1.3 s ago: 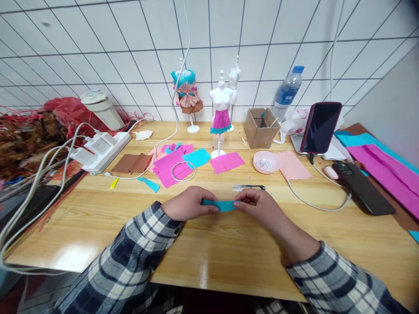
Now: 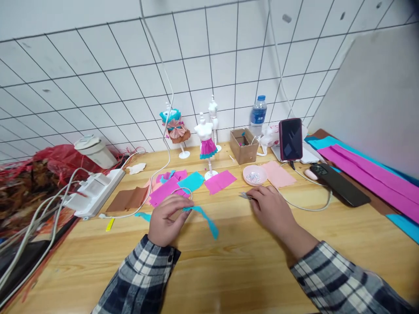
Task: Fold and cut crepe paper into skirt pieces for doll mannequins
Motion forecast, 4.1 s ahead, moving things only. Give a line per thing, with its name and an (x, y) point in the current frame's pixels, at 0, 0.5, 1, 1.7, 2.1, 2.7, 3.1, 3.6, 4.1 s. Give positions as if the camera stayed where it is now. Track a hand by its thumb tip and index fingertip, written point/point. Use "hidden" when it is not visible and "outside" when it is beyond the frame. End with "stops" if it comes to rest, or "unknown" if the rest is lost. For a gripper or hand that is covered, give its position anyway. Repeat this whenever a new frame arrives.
turquoise crepe paper strip: (204, 215) (171, 202) (205, 216) (213, 235) (218, 227) (216, 228) (216, 228) (219, 226) (221, 225)
magenta crepe paper rectangle: (220, 181) (211, 205) (215, 209) (217, 209) stops
left hand: (188, 211)/(192, 207) (159, 199)/(162, 193) (195, 212)/(199, 209) (204, 221)/(209, 216) (201, 222)/(207, 219) (205, 220)/(205, 220) (206, 225)/(205, 220) (212, 226)/(215, 226) (208, 224)/(211, 225)
right hand: (251, 200)/(245, 196) (210, 215)/(209, 206) (228, 204)/(216, 197) (214, 229)/(212, 231) (221, 221)/(218, 222) (219, 223)/(219, 224) (219, 223)/(219, 223) (219, 222)/(218, 223) (230, 219)/(228, 214)

